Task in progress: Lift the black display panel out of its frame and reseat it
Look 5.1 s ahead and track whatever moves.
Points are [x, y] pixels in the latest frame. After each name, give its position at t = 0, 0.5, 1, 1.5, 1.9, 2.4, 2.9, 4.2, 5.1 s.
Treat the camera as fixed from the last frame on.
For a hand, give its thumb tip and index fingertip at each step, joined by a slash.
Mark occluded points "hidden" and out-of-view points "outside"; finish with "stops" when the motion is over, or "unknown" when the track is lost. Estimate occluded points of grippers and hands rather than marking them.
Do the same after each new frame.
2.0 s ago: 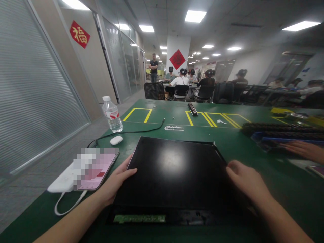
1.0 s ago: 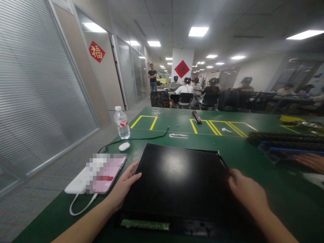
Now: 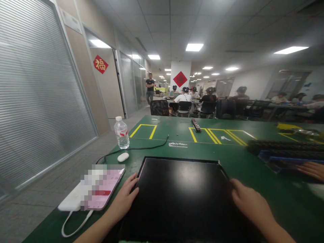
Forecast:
black display panel: [180, 191] [181, 192] [181, 192] [181, 192] [180, 192] [180, 191] [180, 189] [180, 186] [180, 180]
left hand: [138, 188]/[143, 180] [136, 186]/[143, 180] [137, 186]/[143, 184] [136, 186]/[143, 183] [136, 188]/[142, 183] [133, 186]/[136, 176] [139, 183]/[141, 173] [137, 184]/[139, 173] [130, 176]/[134, 164]
right hand: [236, 189]/[230, 183] [234, 187]/[231, 189] [236, 186]/[233, 188] [236, 186]/[232, 187] [233, 184]/[230, 184] [237, 188]/[234, 186] [237, 191]/[233, 185] [235, 190]/[228, 185] [235, 180]/[227, 177]

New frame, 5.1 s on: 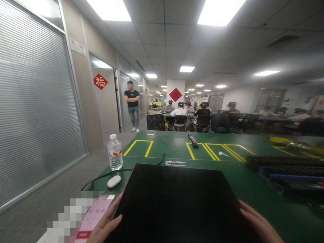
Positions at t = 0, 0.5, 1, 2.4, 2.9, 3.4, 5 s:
black display panel: [179, 209] [183, 212] [231, 192] [263, 207] [263, 205] hidden [165, 211]

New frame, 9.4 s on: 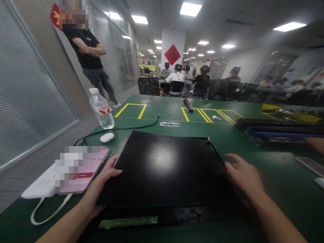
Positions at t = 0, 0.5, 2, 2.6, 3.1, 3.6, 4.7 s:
left hand: [125, 166]/[125, 152] [126, 160]/[124, 150] [127, 161]/[124, 151] [128, 162]/[125, 151] [127, 163]/[125, 151] [127, 165]/[126, 152] [126, 172]/[127, 160]
right hand: [227, 162]/[225, 157] [228, 163]/[225, 157] [228, 163]/[224, 159] [228, 157]/[224, 158] stops

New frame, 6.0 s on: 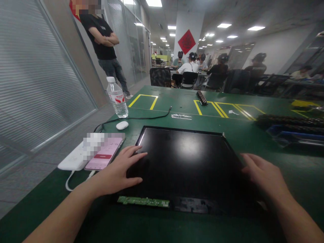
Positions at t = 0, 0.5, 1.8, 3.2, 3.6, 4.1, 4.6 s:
left hand: [141, 178]/[148, 154] [134, 191]/[151, 163] [134, 157]/[136, 150] [136, 151]/[133, 140] stops

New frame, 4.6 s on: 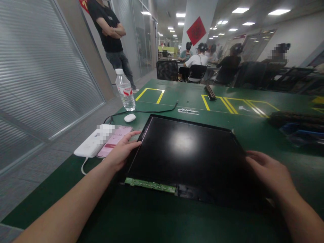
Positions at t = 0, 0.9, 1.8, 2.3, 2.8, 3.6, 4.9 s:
black display panel: [190, 151] [187, 152] [192, 150] [203, 151] [257, 145] [275, 160] [272, 151]
left hand: [144, 144]/[141, 132] [149, 146]/[146, 133] [145, 143]/[144, 124] [140, 137]/[147, 125] [152, 148]/[155, 141] [153, 154]/[157, 148] [153, 153]/[157, 147]
right hand: [247, 156]/[246, 155] [246, 156]/[243, 154] [247, 152]/[245, 152] [276, 168]/[278, 161] [303, 171]/[311, 165] [305, 162]/[313, 162] [293, 159]/[301, 156]

